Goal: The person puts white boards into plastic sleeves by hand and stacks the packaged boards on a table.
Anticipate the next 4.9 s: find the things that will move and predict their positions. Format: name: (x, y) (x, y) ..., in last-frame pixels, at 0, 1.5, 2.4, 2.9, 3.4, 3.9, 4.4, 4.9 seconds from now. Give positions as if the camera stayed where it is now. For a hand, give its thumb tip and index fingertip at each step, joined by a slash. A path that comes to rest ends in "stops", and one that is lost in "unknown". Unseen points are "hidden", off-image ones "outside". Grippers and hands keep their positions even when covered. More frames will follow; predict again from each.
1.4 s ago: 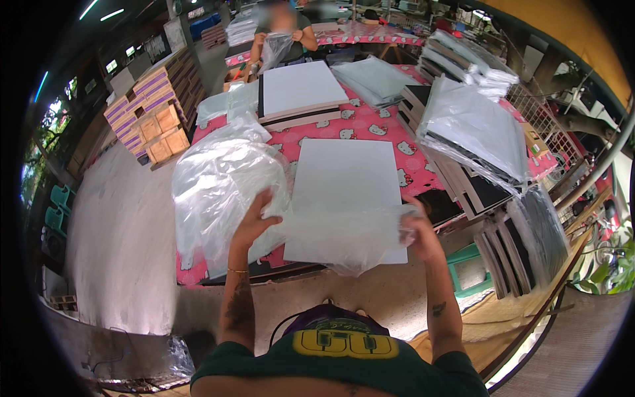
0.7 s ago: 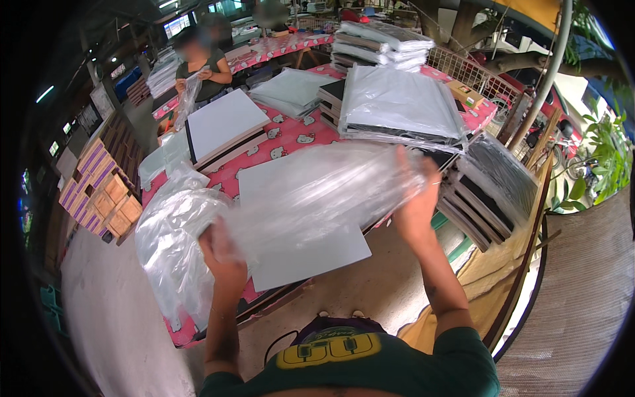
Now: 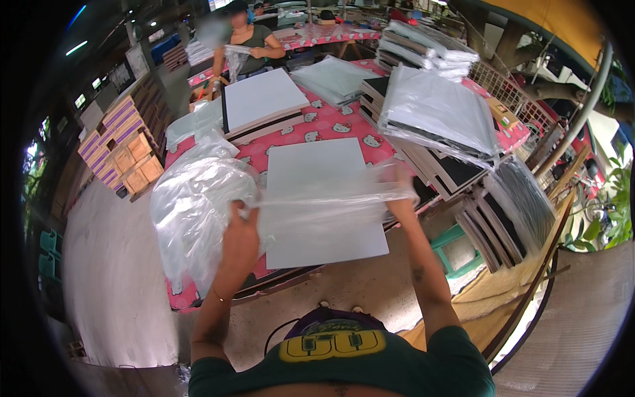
white board with black back: (322, 201) (324, 202) (320, 206) (315, 211) (192, 183) (97, 217) (103, 227) (97, 207)
clear plastic sleeve: (327, 203) (337, 285) (333, 281) (301, 286) (204, 288) (127, 295) (113, 278) (101, 240)
left hand: (256, 232)/(261, 210) (288, 271)/(279, 263) (277, 268)/(270, 263) (249, 252)/(247, 233) (148, 281)/(141, 262) (99, 300)/(92, 288) (90, 275)/(90, 269) (83, 237)/(84, 231)
right hand: (384, 181)/(397, 164) (394, 261)/(392, 258) (399, 257)/(397, 249) (368, 289)/(370, 273) (269, 262)/(274, 244) (157, 262)/(158, 246) (137, 260)/(138, 247) (120, 228)/(122, 219)

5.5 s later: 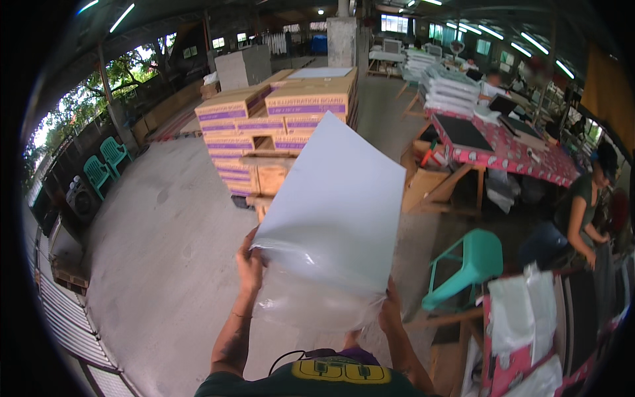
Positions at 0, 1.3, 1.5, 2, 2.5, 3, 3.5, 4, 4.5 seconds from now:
white board with black back: (335, 206) (324, 53) (339, 73) (322, 64) (342, 70) (337, 71) (337, 71) hidden hidden
clear plastic sleeve: (316, 288) (306, 80) (323, 95) (319, 95) (339, 98) (357, 84) (393, 167) (382, 263) (398, 394)
white board with black back: (462, 132) (462, 132) (463, 133) (452, 121) (455, 114) (461, 111) (436, 183) (385, 330) outside
left hand: (257, 248)/(258, 229) (329, 65)/(333, 59) (337, 80)/(338, 78) (334, 70)/(332, 69) (352, 83)/(352, 84) (383, 81)/(384, 79) (410, 186)/(412, 191) (409, 284)/(417, 293) outside
right hand: (376, 290)/(383, 272) (447, 144)/(455, 140) (450, 145)/(456, 143) (460, 126)/(460, 127) (463, 114)/(464, 118) (469, 108)/(468, 115) (443, 149)/(438, 157) (259, 319)/(265, 325) outside

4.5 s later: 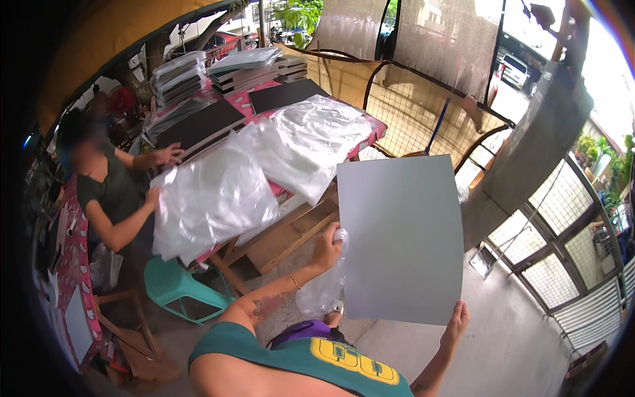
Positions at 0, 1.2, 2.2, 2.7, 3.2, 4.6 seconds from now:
clear plastic sleeve: (322, 283) (367, 115) (306, 124) (317, 99) (344, 88) (347, 99)
white board with black back: (401, 238) (363, 88) (296, 92) (309, 65) stops
left hand: (339, 236)/(341, 225) (348, 97)/(339, 91) (279, 109)/(270, 111) (297, 89)/(290, 91) (347, 87)/(340, 85) (342, 92)/(340, 93)
right hand: (463, 301)/(452, 301) (404, 86)/(401, 91) (358, 97)/(354, 101) (350, 90)/(349, 94) (346, 83)/(344, 89) (336, 84)/(332, 89)

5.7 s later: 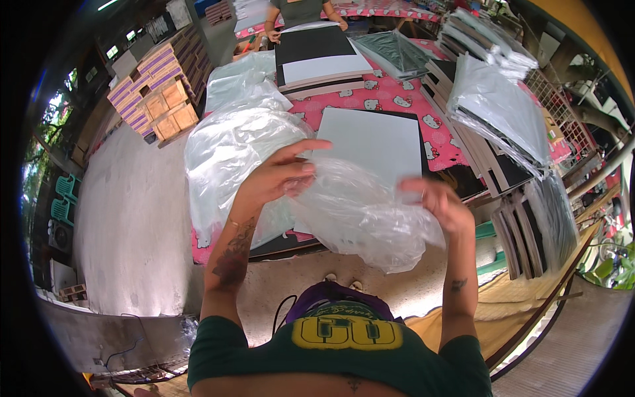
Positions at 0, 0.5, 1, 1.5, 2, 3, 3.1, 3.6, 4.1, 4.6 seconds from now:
clear plastic sleeve: (364, 213) (383, 192) (379, 223) (373, 281) (388, 303) (366, 283) (363, 294) (397, 245) (382, 228) (399, 243)
left hand: (315, 172)/(333, 153) (306, 188)/(311, 190) (302, 229)/(300, 224) (293, 303)/(290, 298) (305, 302)/(306, 304) (283, 319)/(286, 319) (282, 312)/(286, 311) (328, 227)/(344, 225) (309, 224)/(325, 205) (316, 239)/(325, 240)
right hand: (436, 201)/(404, 187) (473, 161)/(456, 151) (441, 200)/(437, 188) (381, 291)/(382, 275) (381, 328)/(380, 322) (361, 314)/(366, 313) (358, 305)/(364, 305) (487, 215)/(472, 205) (440, 245)/(436, 225) (458, 209)/(440, 208)

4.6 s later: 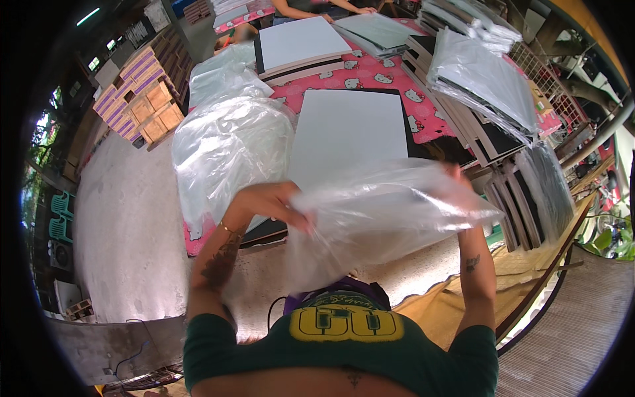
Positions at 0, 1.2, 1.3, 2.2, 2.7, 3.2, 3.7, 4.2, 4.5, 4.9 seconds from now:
clear plastic sleeve: (382, 213) (346, 227) (346, 228) (370, 56) (372, 78) (367, 148) (465, 62) (486, 72) (476, 76) (481, 76)
white board with black back: (350, 147) (350, 150) (347, 154) (370, 56) (367, 95) (368, 151) (465, 67) (486, 75) (476, 81) (480, 81)
left hand: (296, 215)/(306, 216) (281, 219)/(280, 215) (280, 221)/(279, 215) (268, 99)/(273, 98) (306, 94)/(306, 95) (278, 219)/(285, 227) (398, 77)/(402, 83) (438, 77)/(434, 73) (315, 152)/(308, 151) (251, 174)/(251, 173)
right hand: (441, 175)/(423, 176) (410, 222)/(414, 218) (414, 226)/(418, 222) (422, 118)/(422, 110) (424, 139)/(422, 133) (414, 217)/(418, 192) (520, 126)/(524, 116) (528, 121)/(537, 128) (512, 122)/(522, 121) (312, 177)/(306, 189)

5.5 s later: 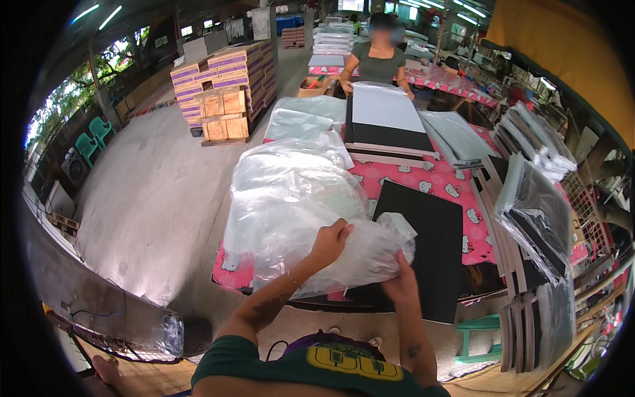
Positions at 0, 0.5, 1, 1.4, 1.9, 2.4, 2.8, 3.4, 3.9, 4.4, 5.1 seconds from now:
white board with black back: (422, 248) (422, 248) (422, 248) (422, 248) (422, 248) (422, 248) (422, 248) (418, 255) (452, 263) (441, 209) (537, 204)
clear plastic sleeve: (367, 250) (450, 252) (417, 281) (412, 306) (429, 298) (411, 323) (382, 335) (391, 314) (477, 259) (458, 185) (544, 198)
left hand: (327, 217)/(327, 218) (349, 240)/(345, 228) (366, 241)/(364, 241) (409, 279)/(421, 251) (356, 270)/(367, 268) (367, 284)/(369, 288) (320, 285)/(327, 288) (331, 296)/(329, 284) (331, 175)/(356, 161) (375, 216)/(377, 216) (502, 189)/(500, 184)
right hand: (411, 250)/(400, 242) (435, 261)/(436, 252) (461, 290)/(453, 264) (439, 308)/(439, 306) (504, 298)/(492, 301) (494, 313)/(469, 306) (455, 354)/(441, 348) (444, 325)/(452, 310) (562, 272)/(560, 254) (492, 268)/(489, 263) (569, 251)/(568, 245)

